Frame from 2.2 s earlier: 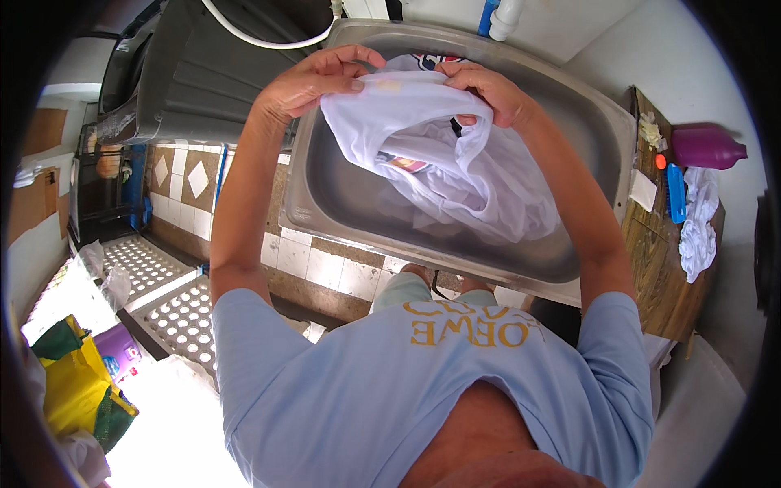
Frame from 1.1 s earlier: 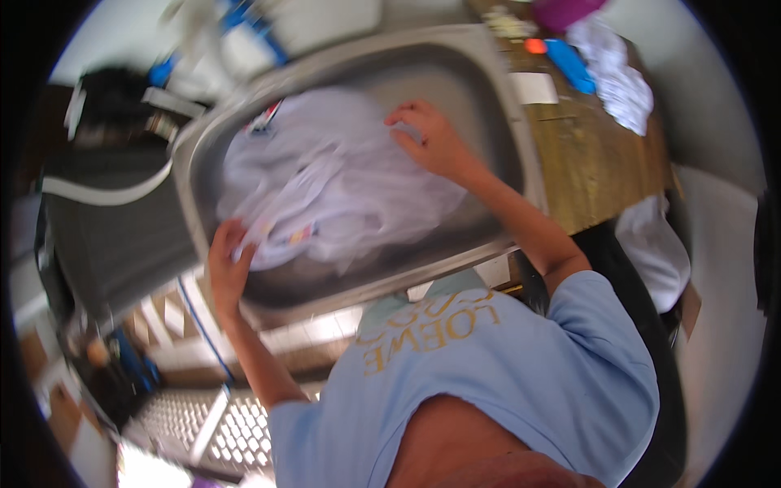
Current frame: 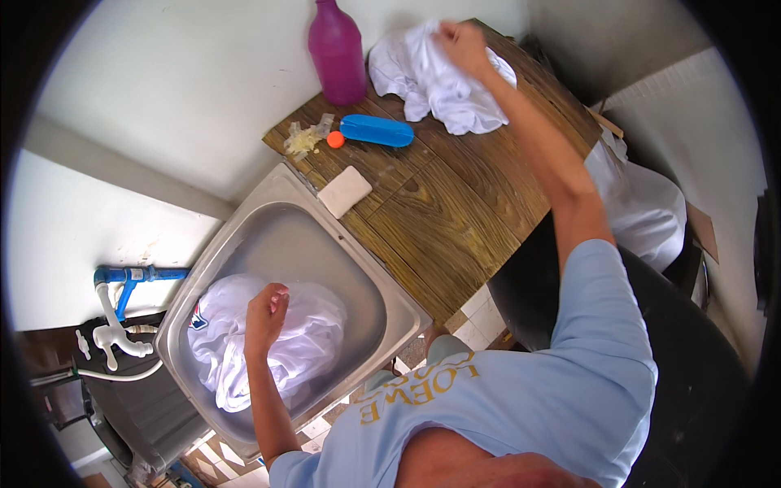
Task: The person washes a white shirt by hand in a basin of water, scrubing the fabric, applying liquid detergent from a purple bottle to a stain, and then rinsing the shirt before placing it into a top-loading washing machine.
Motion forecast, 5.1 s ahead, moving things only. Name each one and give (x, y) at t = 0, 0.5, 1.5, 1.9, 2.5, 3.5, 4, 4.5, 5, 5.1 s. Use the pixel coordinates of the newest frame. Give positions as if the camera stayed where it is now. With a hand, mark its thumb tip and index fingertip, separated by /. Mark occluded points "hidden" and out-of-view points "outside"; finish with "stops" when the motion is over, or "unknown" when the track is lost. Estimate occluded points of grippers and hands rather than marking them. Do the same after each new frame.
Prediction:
white shirt with logo: (458, 79) (554, 60) (519, 454) (484, 463) outside (549, 468) (541, 457) (512, 425) (503, 471) (494, 478)
left hand: (285, 295)/(284, 291) (328, 257)/(322, 225) outside/(617, 468) (516, 459)/(550, 438) outside (633, 474)/(630, 451) (676, 458)/(674, 441) (558, 388)/(565, 372) outside/(603, 482) outside/(596, 479)

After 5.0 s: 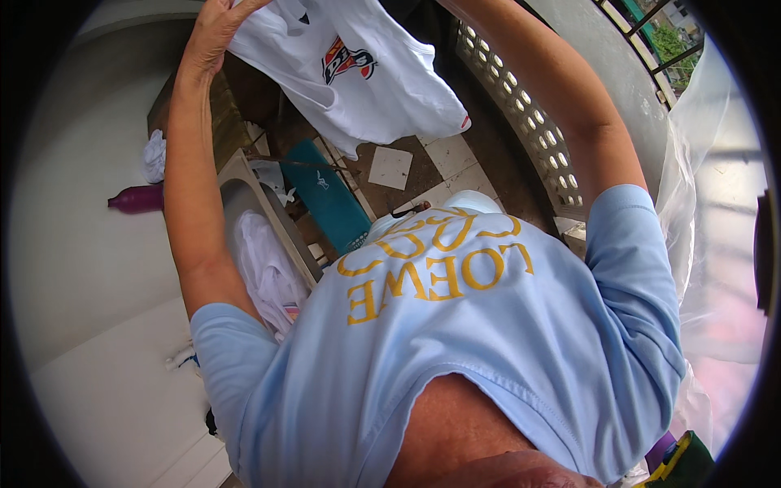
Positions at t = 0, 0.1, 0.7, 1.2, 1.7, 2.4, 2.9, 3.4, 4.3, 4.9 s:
white shirt with logo: (348, 71) (356, 78) (275, 75) (305, 73) (307, 89) (357, 123) (422, 147) (531, 172) (535, 158) (503, 131)
right hand: outside outside (439, 121)/(435, 126) (438, 138)/(427, 138) (476, 125)/(445, 128) (498, 171)/(468, 161) (518, 149)/(490, 136) (576, 154)/(550, 138) (591, 158)/(568, 139) (582, 122)/(558, 106)

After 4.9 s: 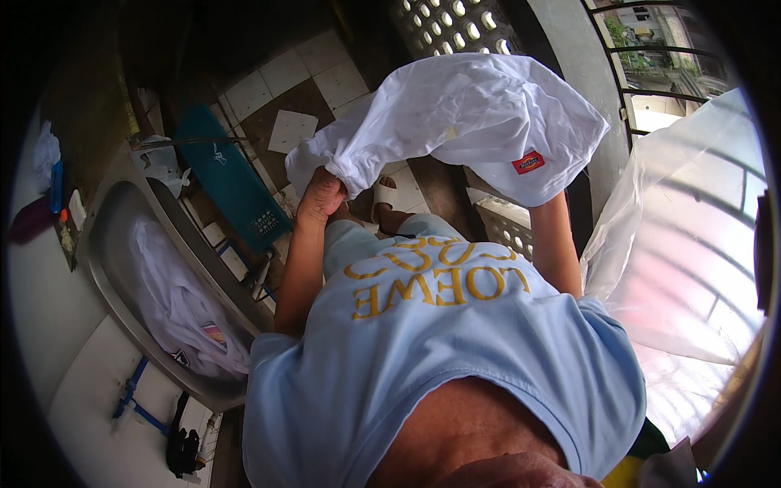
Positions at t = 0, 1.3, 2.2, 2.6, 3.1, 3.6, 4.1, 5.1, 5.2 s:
white shirt with logo: (458, 122) (343, 89) (323, 128) (344, 115) (318, 95) (285, 134) (250, 125) (40, 293) (69, 360)
left hand: (337, 159)/(343, 139) (217, 97)/(248, 74) (217, 143)/(234, 134) (428, 188)/(422, 176) (318, 98)/(312, 91) (269, 110)/(272, 98) (245, 134)/(247, 117) unknown
right hand: (554, 135)/(529, 108) (445, 52)/(414, 40) (391, 82)/(352, 82) (357, 80)/(320, 83) (411, 79)/(318, 78) (358, 147)/(317, 170) (376, 181)/(364, 168) unknown

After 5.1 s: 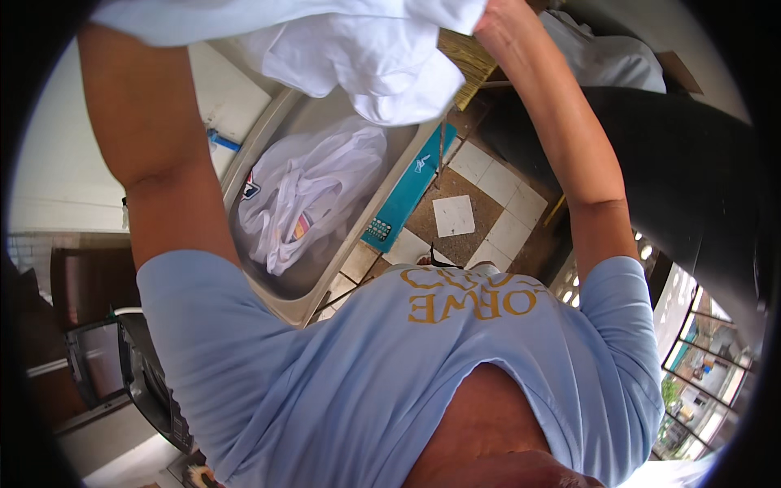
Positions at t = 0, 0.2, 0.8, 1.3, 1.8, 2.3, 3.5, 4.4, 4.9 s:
white shirt with logo: (354, 43) (258, 68) (325, 143) (333, 153) (325, 148) (332, 142) (318, 152) stops
purple detergent bottle: outside outside outside outside outside outside (295, 72) (297, 89) (299, 86)
left hand: outside (222, 23)/(218, 12) (326, 118)/(312, 114) (337, 130)/(322, 126) (327, 124)/(310, 123) (325, 130)/(305, 131) (310, 158)/(289, 163) (310, 155)/(293, 159) unknown
right hand: outside outside (313, 121)/(303, 105) (326, 133)/(319, 118) (318, 121)/(320, 124) (348, 7)/outside (317, 68)/(277, 53) (314, 68)/(271, 72) unknown

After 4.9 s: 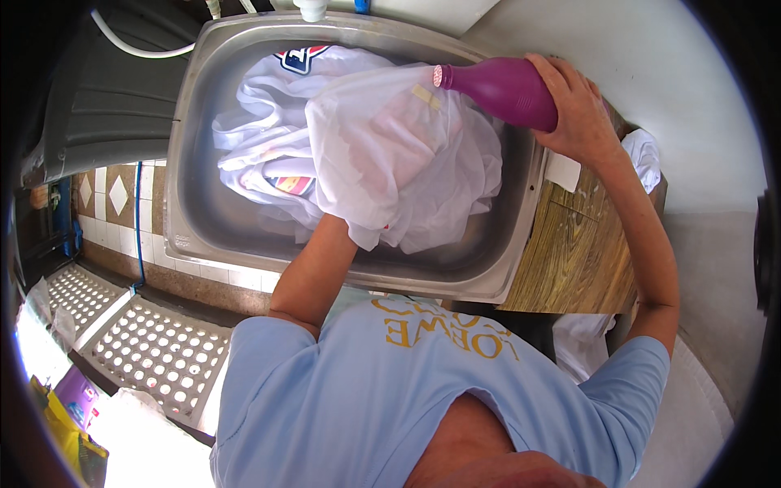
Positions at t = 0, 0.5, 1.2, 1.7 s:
purple detergent bottle: (504, 92) (509, 94) (536, 107) (524, 131)

